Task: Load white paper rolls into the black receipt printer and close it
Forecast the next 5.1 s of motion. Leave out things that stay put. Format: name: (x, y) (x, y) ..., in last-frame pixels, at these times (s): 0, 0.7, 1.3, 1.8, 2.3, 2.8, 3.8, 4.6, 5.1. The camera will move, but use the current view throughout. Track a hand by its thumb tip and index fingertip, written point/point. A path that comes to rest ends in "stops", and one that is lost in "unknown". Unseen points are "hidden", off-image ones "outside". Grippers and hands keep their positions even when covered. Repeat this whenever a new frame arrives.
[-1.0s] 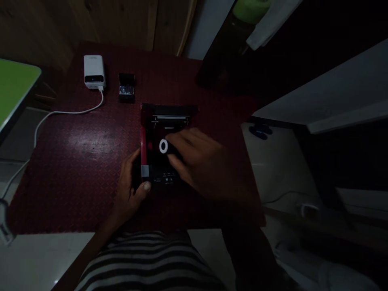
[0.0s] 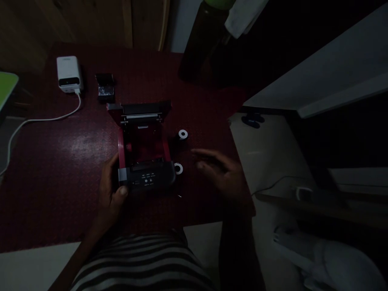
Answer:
paper roll with white end: (182, 135) (155, 156) hidden hidden hidden hidden hidden hidden (134, 149)
right hand: (190, 164)/(189, 150) (167, 158)/(146, 148) (143, 147)/(136, 152) (144, 166)/(131, 165) (148, 170)/(144, 177) (148, 170)/(148, 177) (167, 181)/(180, 162) (145, 150)/(135, 151) (142, 152)/(136, 149)

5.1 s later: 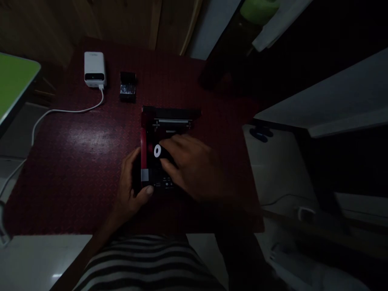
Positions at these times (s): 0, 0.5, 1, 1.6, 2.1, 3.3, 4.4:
paper roll with white end: hidden (193, 175) (193, 176) (184, 158) (160, 150) hidden hidden
paper roll with white end: (160, 151) (209, 146) (206, 147) stops
left hand: (152, 185)/(141, 149) (150, 185)/(140, 149) (149, 184)/(140, 149) (151, 185)/(142, 150) (152, 185)/(142, 149) (151, 135)/(149, 131) (147, 176)/(141, 153)
right hand: (166, 155)/(160, 151) (201, 147)/(207, 142) (197, 182)/(197, 168) (188, 167)/(177, 153) (167, 152)/(158, 154) (179, 176)/(165, 173) (184, 193)/(196, 169)

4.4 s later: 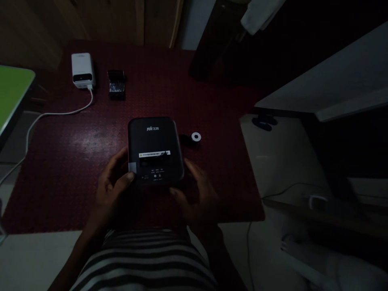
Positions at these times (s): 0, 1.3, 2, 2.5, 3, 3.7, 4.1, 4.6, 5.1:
paper roll with white end: hidden hidden (147, 145) (207, 165) (189, 166) stops
paper roll with white end: (195, 138) (195, 138) (195, 138) (195, 138) (195, 138) (217, 169) (147, 144) hidden hidden
left hand: (134, 169)/(129, 148) (140, 173)/(130, 148) (140, 180)/(131, 149) (139, 178)/(131, 150) (140, 178)/(133, 152) (139, 180)/(133, 149) (141, 182)/(129, 149) (141, 182)/(130, 149) (114, 100)/(129, 96)
right hand: (173, 183)/(183, 159) (184, 165)/(176, 152) (153, 149)/(145, 146) (201, 170)/(202, 158) (195, 175)/(198, 153) (203, 172)/(186, 156) (157, 145)/(150, 148) (155, 145)/(145, 151) (158, 162)/(153, 168)

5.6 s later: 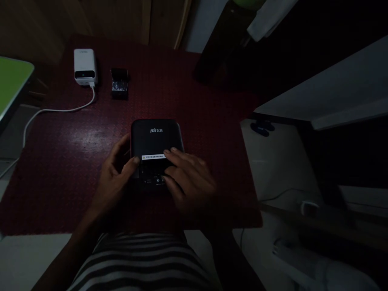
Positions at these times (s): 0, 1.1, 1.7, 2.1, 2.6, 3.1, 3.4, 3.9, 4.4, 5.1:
paper roll with white end: (191, 171) (191, 171) (191, 171) (191, 171) (191, 171) (191, 171) (191, 171) (214, 164) (149, 148) hidden
left hand: (141, 154)/(132, 135) (139, 166)/(135, 144) (136, 170)/(132, 143) (139, 179)/(132, 144) (139, 179)/(130, 144) unknown
right hand: (166, 172)/(162, 176) (178, 180)/(188, 159) (184, 174)/(185, 160) (154, 147)/(147, 151) (185, 147)/(185, 134) (188, 148)/(191, 137) (192, 176)/(191, 162) (197, 175)/(196, 158) (160, 153)/(150, 152) (157, 148)/(150, 153)

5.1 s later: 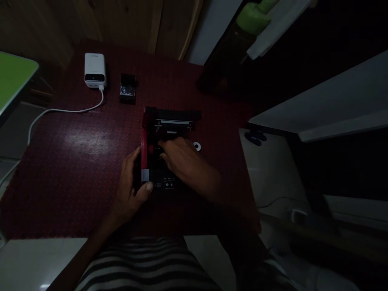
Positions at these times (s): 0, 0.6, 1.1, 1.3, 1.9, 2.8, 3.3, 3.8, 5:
left hand: (151, 182)/(142, 148) (151, 118)/(151, 104) (151, 153)/(139, 130) (152, 158)/(144, 139) (149, 164)/(142, 144) (149, 171)/(142, 148) (152, 174)/(143, 148) (156, 185)/(141, 149) (158, 184)/(144, 148)
right hand: (165, 153)/(157, 158) (175, 171)/(166, 177) (180, 178)/(166, 178) (180, 177)/(167, 177) (187, 182)/(183, 167) (186, 187)/(191, 168) (189, 167)/(177, 157) (162, 154)/(152, 153) (206, 164)/(208, 152)

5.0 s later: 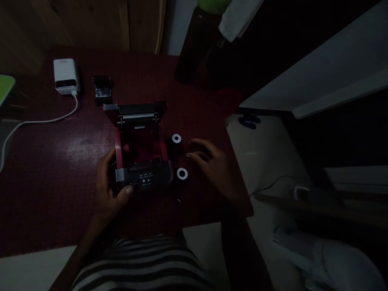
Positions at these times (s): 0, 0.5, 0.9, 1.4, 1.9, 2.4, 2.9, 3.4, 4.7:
paper roll with white end: (176, 140) (199, 137) (137, 151) hidden hidden hidden hidden hidden hidden
left hand: (133, 182)/(119, 149) (133, 183)/(117, 148) (135, 185)/(116, 148) (135, 185)/(116, 149) (127, 179)/(117, 149) (101, 119)/(113, 122) (124, 160)/(117, 138) (122, 169)/(117, 150) (122, 175)/(116, 150)
right hand: (187, 156)/(188, 143) (185, 148)/(181, 132) (146, 152)/(138, 154) (142, 148)/(138, 154) (140, 161)/(136, 170) (146, 170)/(140, 178) (147, 175)/(145, 176) (159, 177)/(156, 170) (161, 158)/(149, 151)

